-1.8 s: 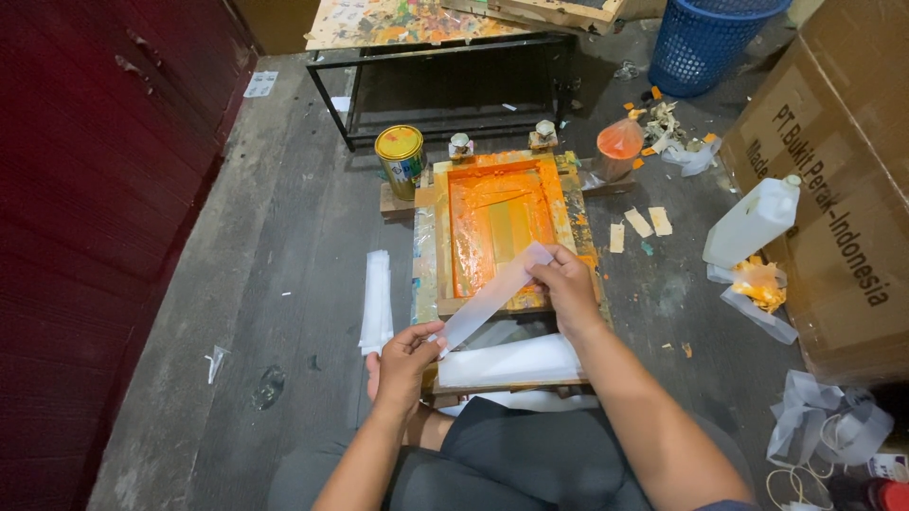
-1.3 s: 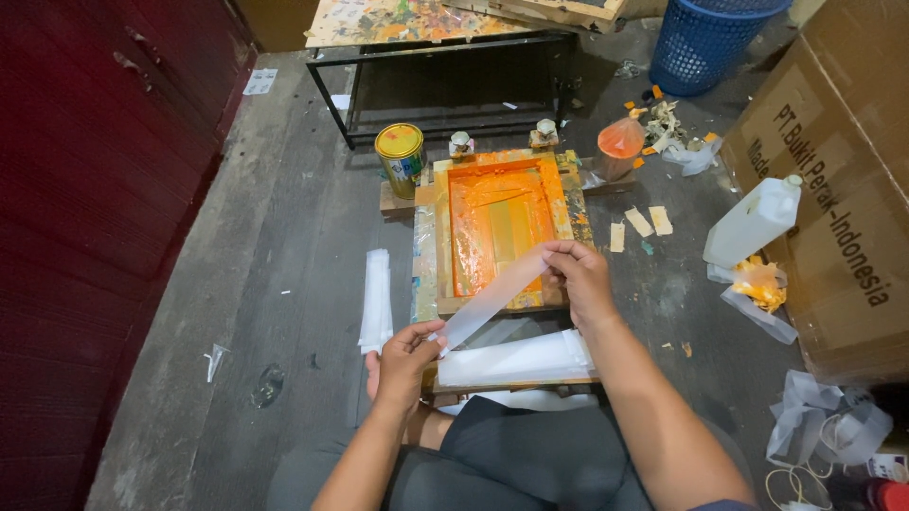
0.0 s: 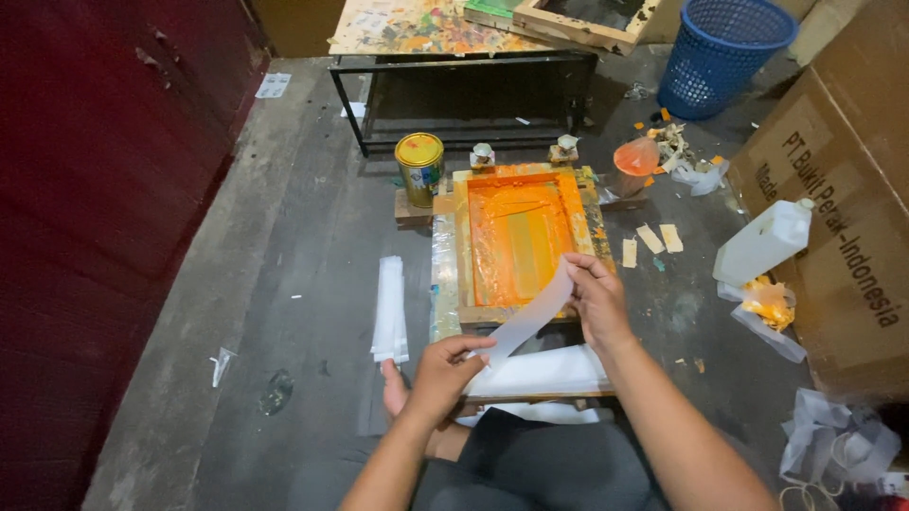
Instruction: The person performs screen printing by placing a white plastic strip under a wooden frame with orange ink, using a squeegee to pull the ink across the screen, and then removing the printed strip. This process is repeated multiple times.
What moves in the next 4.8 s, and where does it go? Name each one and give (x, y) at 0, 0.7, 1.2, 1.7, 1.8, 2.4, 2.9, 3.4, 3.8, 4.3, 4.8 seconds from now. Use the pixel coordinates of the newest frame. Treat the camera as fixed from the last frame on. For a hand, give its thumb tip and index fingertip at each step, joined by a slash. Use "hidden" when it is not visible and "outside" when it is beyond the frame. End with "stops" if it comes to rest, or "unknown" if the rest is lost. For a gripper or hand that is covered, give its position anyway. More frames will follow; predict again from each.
translucent white plastic strip: (530, 319) (462, 297) (382, 272) (380, 290) (378, 294) (387, 300) (387, 301) (386, 299) (396, 308) stops
left hand: (486, 356)/(493, 335) (401, 348)/(414, 333) (361, 312)/(362, 297) (372, 309)/(370, 308) (373, 306)/(373, 308) (382, 301)/(390, 323) (382, 306)/(382, 327) (374, 304)/(357, 321) (384, 308)/(351, 311) (447, 351)/(454, 333) (469, 367)/(465, 342)
right hand: (569, 269)/(565, 256) (496, 262)/(505, 246) (392, 236)/(383, 222) (367, 225)/(372, 240) (364, 227)/(369, 245) (368, 247)/(382, 264) (365, 260)/(386, 269) (386, 277)/(384, 271) (507, 310)/(485, 308) (653, 296)/(600, 295) (628, 346)/(615, 331)

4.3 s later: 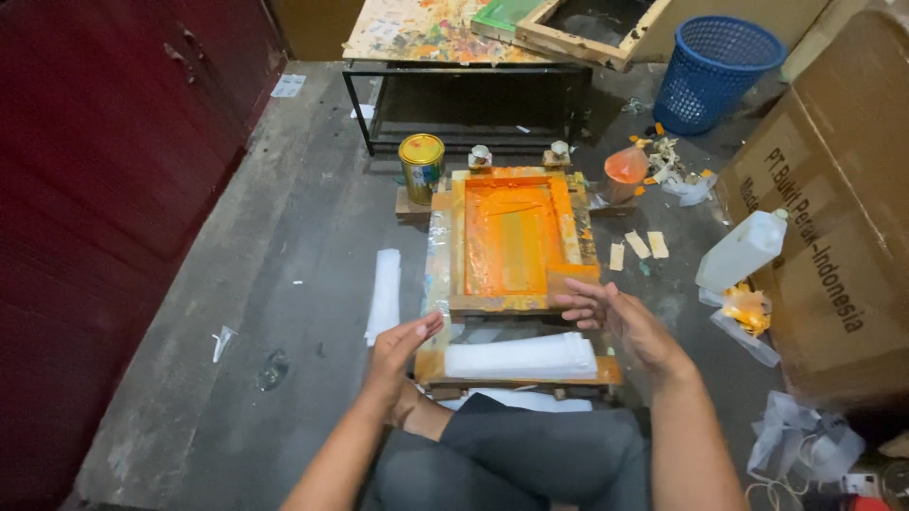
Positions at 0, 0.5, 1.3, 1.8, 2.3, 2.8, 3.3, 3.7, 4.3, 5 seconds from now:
translucent white plastic strip: (517, 356) (517, 356) (520, 358) (514, 353) (503, 332) (495, 346) (477, 339) (475, 326) (495, 312) (508, 322)
left hand: (426, 326)/(435, 312) (448, 346)/(447, 323) (469, 361)/(469, 342) (463, 345)/(463, 345) (443, 319)/(446, 317) (452, 325)/(450, 318) (460, 329)/(455, 324) (483, 342)/(479, 331) (488, 362)/(488, 342) (494, 372)/(497, 353)
right hand: (610, 280)/(569, 282) (593, 331)/(583, 318) (573, 357)/(567, 338) (572, 346)/(572, 341) (562, 329)/(556, 321) (528, 346)/(520, 336) (506, 351)/(497, 337) (496, 342)/(492, 330) (505, 323)/(509, 312) (520, 311)/(526, 302)

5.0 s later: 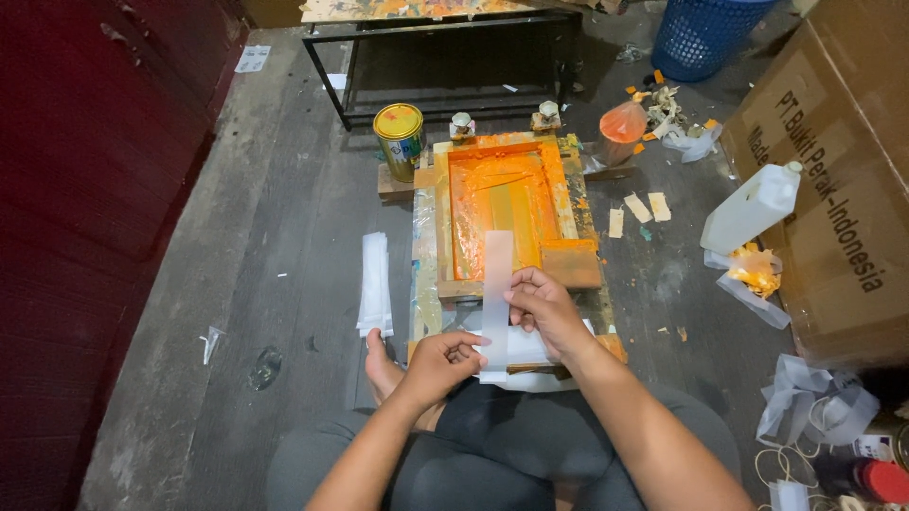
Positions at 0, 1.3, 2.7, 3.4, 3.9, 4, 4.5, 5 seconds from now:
translucent white plastic strip: (496, 304) (502, 320) (502, 299) (487, 286) (484, 288) (484, 289) (496, 289) (510, 305)
left hand: (482, 360)/(484, 340) (492, 366)/(490, 346) (484, 353)/(482, 337) (477, 343)/(472, 328) (478, 339)/(472, 325) (478, 339)/(471, 325) (480, 348)/(475, 331) (486, 361)/(484, 340)
right hand: (505, 296)/(511, 284) (517, 280)/(513, 260) (513, 283)/(509, 278) (485, 339)/(486, 270) (480, 354)/(481, 273) (483, 355)/(482, 276) (496, 335)/(500, 270) (511, 305)/(521, 247)

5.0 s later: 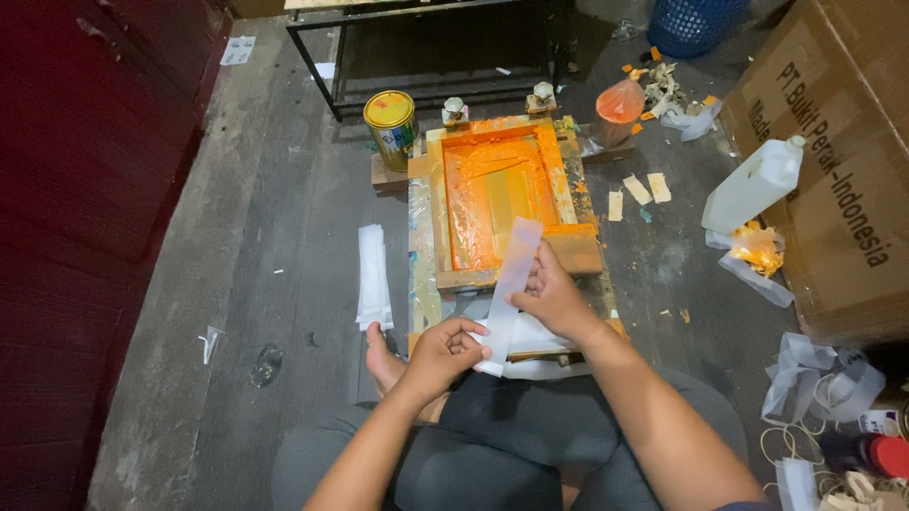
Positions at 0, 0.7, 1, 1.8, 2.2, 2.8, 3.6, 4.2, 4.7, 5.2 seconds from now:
translucent white plastic strip: (508, 295) (514, 303) (509, 299) (500, 322) (495, 349) (486, 329) (503, 242) (511, 241) (508, 240) (508, 286)
wooden screen frame with orange ink: (500, 203) (500, 203) (500, 203) (500, 203) (496, 200) (490, 161) (505, 146) stops
wooden squeegee: (572, 250) (572, 250) (572, 250) (572, 250) (563, 247) (564, 168) (618, 125) (641, 125) stops
left hand: (486, 353)/(484, 332) (486, 357)/(490, 336) (482, 353)/(486, 330) (478, 360)/(483, 335) (471, 384)/(478, 362) (470, 348)/(478, 330) (507, 281)/(499, 264) (529, 295)/(520, 278) (525, 293)/(515, 275) (457, 316)/(456, 301)
right hand: (509, 295)/(518, 236) (545, 248)/(547, 236) (541, 245)/(539, 234) (544, 282)/(537, 249) (543, 276)/(539, 252) (542, 212)/(543, 173) (547, 182)/(553, 156) stops

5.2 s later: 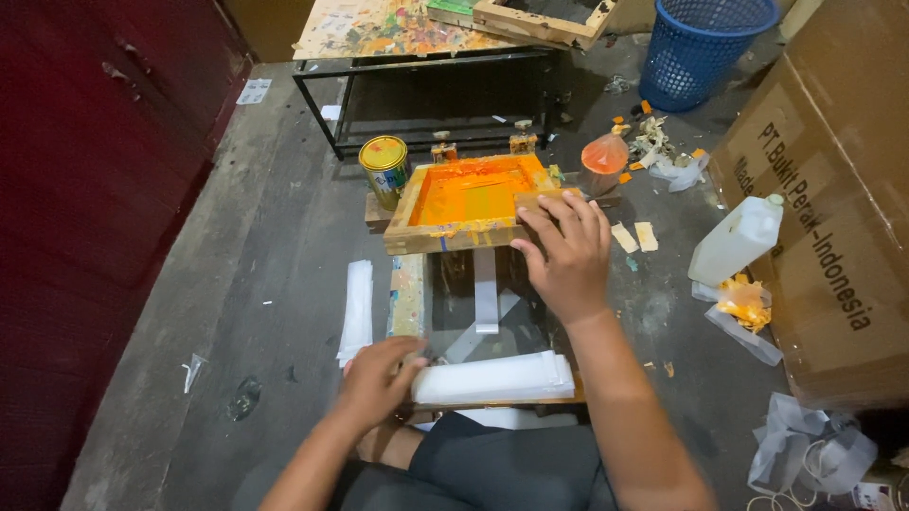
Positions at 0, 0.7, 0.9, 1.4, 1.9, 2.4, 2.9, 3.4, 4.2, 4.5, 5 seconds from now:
wooden screen frame with orange ink: (479, 202) (478, 230) (481, 236) (483, 248) stops
wooden squeegee: (547, 206) (540, 266) (539, 272) (534, 295) (528, 295) (524, 279) (469, 235) (468, 243) (481, 234) (476, 234) (472, 300)
left hand: (425, 361)/(427, 344) (400, 342)/(398, 351) (401, 341)/(398, 351) (401, 342)/(400, 348) (404, 348)/(407, 350) (404, 353)/(406, 351) (402, 346)/(407, 346) stops
right hand: (518, 238)/(522, 212) (522, 295)/(525, 254) (523, 304)/(525, 260) (520, 332)/(516, 285) (518, 334)/(513, 287) (520, 295)/(511, 261) (463, 251)/(449, 222) (438, 264)/(452, 228) (464, 232)/(458, 227) (454, 240)/(450, 221) (469, 304)/(462, 306)

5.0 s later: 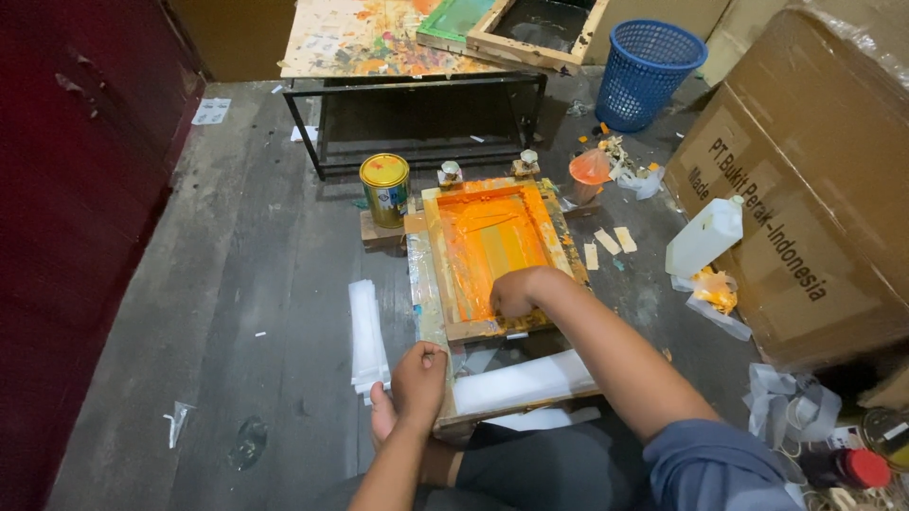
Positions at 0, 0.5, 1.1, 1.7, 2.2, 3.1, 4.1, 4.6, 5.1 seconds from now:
wooden squeegee: (511, 304) (498, 242) (507, 290) (506, 291) (500, 239) (499, 244) (502, 254) (501, 240) (508, 316)
right hand: (513, 307)/(499, 311) (490, 270)/(482, 250) (495, 297)/(501, 288) (497, 302)/(498, 291) (489, 258)/(487, 245) (487, 265)/(485, 251) (493, 277)/(488, 263) (488, 254)/(487, 248) (499, 324)/(500, 320)

